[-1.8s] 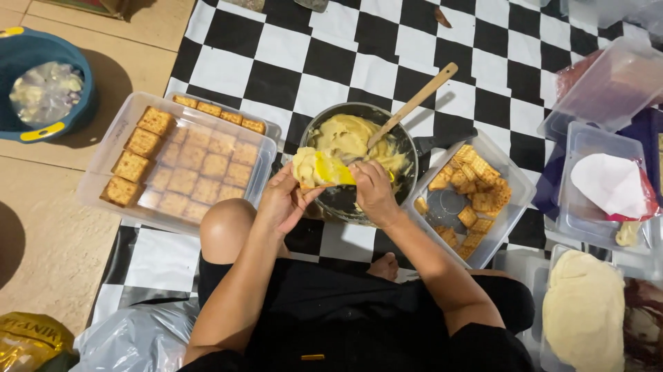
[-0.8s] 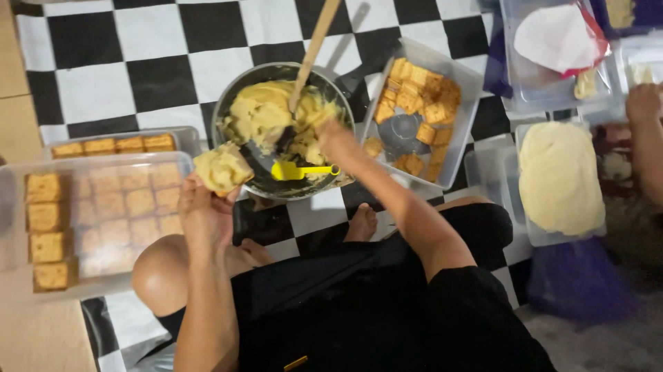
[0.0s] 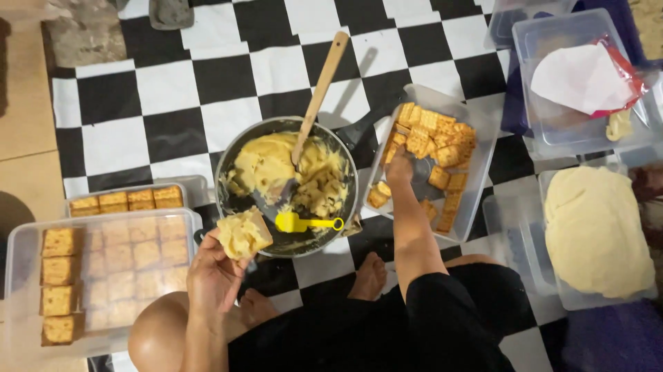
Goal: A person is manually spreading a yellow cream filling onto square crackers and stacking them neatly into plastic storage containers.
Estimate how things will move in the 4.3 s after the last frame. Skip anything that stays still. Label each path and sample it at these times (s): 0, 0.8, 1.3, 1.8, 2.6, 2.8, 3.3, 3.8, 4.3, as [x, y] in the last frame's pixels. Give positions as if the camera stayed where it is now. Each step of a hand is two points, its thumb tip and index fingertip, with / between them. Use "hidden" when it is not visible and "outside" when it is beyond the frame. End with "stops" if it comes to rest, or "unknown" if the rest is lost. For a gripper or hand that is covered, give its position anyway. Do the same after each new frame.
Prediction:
yellow plastic spatula: [300, 222] [300, 222] [300, 222] [300, 222] [300, 222] [300, 222] [300, 222] [300, 222] [343, 213]
square cracker with cream: [245, 234] [278, 244] [266, 247] [274, 251] [276, 257] [276, 257] [277, 256] [252, 244] [248, 244]
square cracker: hidden [321, 242] [279, 248] [281, 263] [280, 264] [279, 265] [281, 263] [259, 249] [255, 249]
left hand: [223, 252]/[224, 230] [216, 238]/[261, 231] [281, 267]/[266, 237] [285, 279]/[266, 245] [283, 276]/[270, 250] [283, 274]/[270, 252] [280, 273]/[269, 253] [265, 248]/[257, 242] [264, 251]/[251, 242]
right hand: [387, 167]/[404, 147] [330, 245]/[336, 217] [286, 256]/[308, 231] [282, 279]/[291, 236] [284, 276]/[291, 247] [282, 278]/[290, 251] [285, 273]/[294, 249] [308, 232]/[308, 219] [310, 226]/[315, 223]

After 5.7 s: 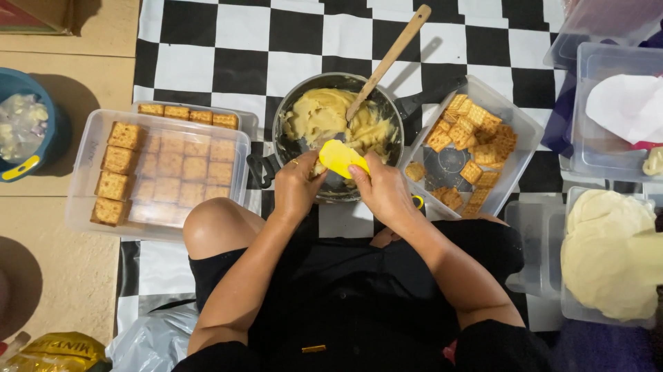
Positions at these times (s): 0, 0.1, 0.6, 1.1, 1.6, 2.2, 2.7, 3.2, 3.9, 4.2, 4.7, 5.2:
yellow plastic spatula: [346, 160] [346, 160] [353, 156] [357, 152] [350, 155] [347, 161] [366, 153] [392, 170] [342, 164] [354, 158] [389, 163] [402, 159]
square cracker with cream: [320, 165] [320, 166] [322, 167] [324, 164] [319, 162] [319, 166] [324, 160] [310, 153] [316, 167] [323, 167] [311, 157] [315, 162]
square cracker: hidden hidden [325, 170] [327, 166] [322, 165] [324, 164] [326, 163] [311, 157] [320, 166] [324, 170] [312, 161] [317, 166]
left hand: [327, 173]/[321, 153] [328, 171]/[321, 152] [327, 174]/[322, 154] [328, 171]/[321, 155] [325, 178]/[312, 153] [328, 174]/[318, 159] [331, 170]/[317, 157] [326, 158]/[312, 151] [327, 170]/[324, 154] [330, 172]/[327, 156] [322, 169]/[306, 153] [328, 175]/[314, 158]
right hand: [351, 168]/[364, 171] [351, 169]/[366, 171] [357, 165]/[371, 170] [360, 160]/[372, 165] [353, 162]/[362, 168] [351, 169]/[363, 172] [370, 160]/[380, 164] [396, 175]/[405, 176] [346, 169]/[363, 172] [357, 165]/[374, 168] [392, 165]/[400, 170] [407, 162]/[419, 168]

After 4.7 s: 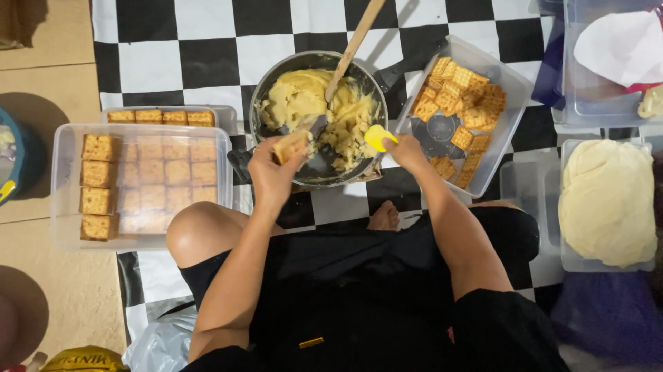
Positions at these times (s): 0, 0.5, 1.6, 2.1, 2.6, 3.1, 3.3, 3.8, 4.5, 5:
yellow plastic spatula: [380, 138] [391, 133] [361, 132] [412, 140] [332, 147] [369, 130] [385, 137] [353, 137] [333, 151] [368, 131]
square cracker with cream: [292, 146] [298, 150] [307, 151] [306, 152] [302, 157] [310, 152] [301, 153] [307, 154] [304, 159] [305, 153]
square cracker: [294, 150] [300, 154] [309, 155] [308, 156] [310, 156] [312, 156] [297, 155] [309, 158] stops
left hand: [306, 156]/[287, 142] [313, 162]/[296, 146] [316, 159]/[305, 143] [314, 158]/[303, 146] [313, 163]/[304, 149] [316, 156]/[303, 146] [311, 157]/[294, 144] [316, 164]/[306, 150] [316, 165]/[307, 151] [313, 159]/[301, 146]
right hand: [384, 140]/[393, 145] [396, 136]/[411, 140] [363, 137]/[376, 143] [416, 143]/[427, 145] [335, 149]/[351, 153] [373, 132]/[384, 139] [391, 140]/[400, 149] [355, 139]/[367, 148] [336, 155]/[353, 161] [373, 132]/[383, 140]

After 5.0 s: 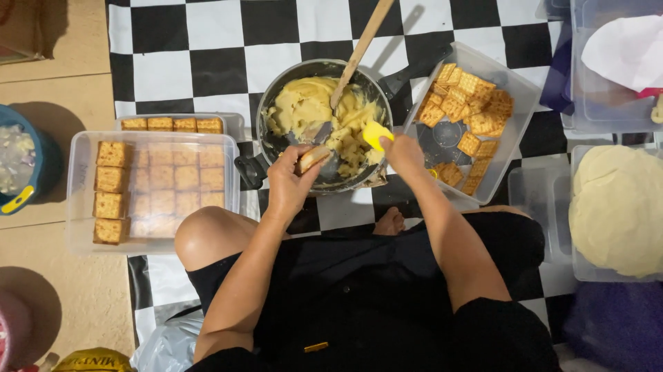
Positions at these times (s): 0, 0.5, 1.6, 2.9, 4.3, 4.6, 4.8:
yellow plastic spatula: [378, 136] [351, 143] [395, 150] [348, 148] [351, 148] [386, 135] [395, 139]
right hand: [383, 138]/[392, 146] [353, 147]/[367, 151] [401, 152]/[411, 156] [352, 153]/[369, 161] [353, 153]/[369, 160] [387, 138]/[399, 146] [400, 141]/[411, 151]

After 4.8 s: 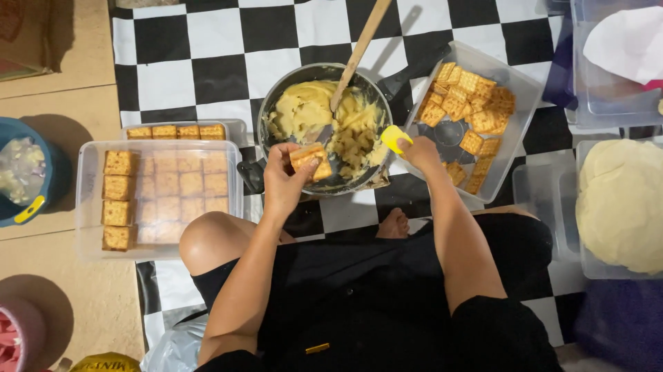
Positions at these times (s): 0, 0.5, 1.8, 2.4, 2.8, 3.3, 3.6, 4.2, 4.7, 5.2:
yellow plastic spatula: [396, 139] [365, 141] [413, 148] [336, 157] [356, 145] [374, 137] [371, 130] [384, 137] [384, 137] [482, 77]
square cracker with cream: [310, 160] [310, 163] [308, 163] [305, 165] [314, 164] [276, 143] [243, 140] [146, 173] [152, 157] [152, 157]
square cracker: [311, 163] [312, 166] [309, 166] [307, 168] [316, 167] [271, 145] [240, 142] [144, 172] [151, 155] [151, 155]
left hand: [318, 163]/[299, 149] [320, 171]/[313, 161] [325, 174]/[308, 153] [314, 172]/[308, 160] [319, 170]/[309, 159] [263, 139]/[278, 142] [233, 139]/[248, 137] [156, 175]/[156, 179] [154, 166]/[152, 169] [351, 136]/[338, 123]
right hand: [400, 141]/[412, 150] [365, 144]/[380, 150] [418, 149]/[430, 160] [339, 162]/[358, 166] [359, 149]/[376, 155] [380, 139]/[392, 144] [380, 135]/[392, 138] [390, 146]/[396, 127] [392, 145]/[406, 140] [478, 97]/[472, 92]

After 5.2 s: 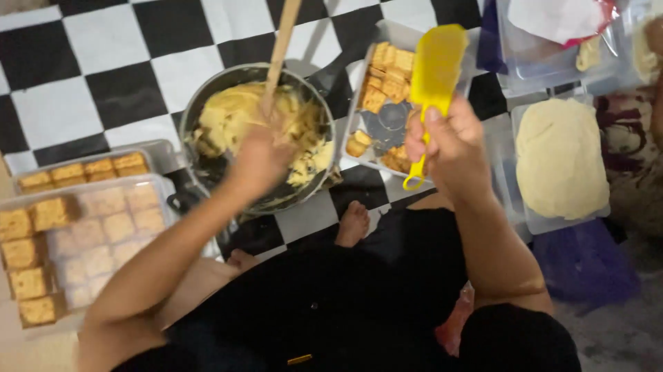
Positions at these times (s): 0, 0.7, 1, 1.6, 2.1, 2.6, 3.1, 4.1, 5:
yellow plastic spatula: [435, 83] [514, 93] [474, 83] [336, 114] [342, 138] [300, 149] [265, 198] [316, 139] [284, 152]
square cracker: hidden hidden hidden [254, 194] [223, 182] [238, 179] [252, 195] [174, 194] [192, 186]
left hand: [301, 147]/[283, 133] [403, 151]/[401, 153] [411, 151]/[412, 143] [257, 198]/[245, 185] [217, 185]/[216, 188] [228, 181]/[230, 174] [230, 196]/[247, 184] [147, 206]/[162, 191] [165, 198]/[179, 181]
right hand: [434, 105]/[426, 98] [503, 119]/[494, 103] [468, 108]/[455, 106] [345, 112]/[355, 104] [351, 132]/[355, 133] [311, 153]/[314, 157] [288, 201]/[274, 191] [319, 131]/[325, 129] [288, 149]/[300, 154]

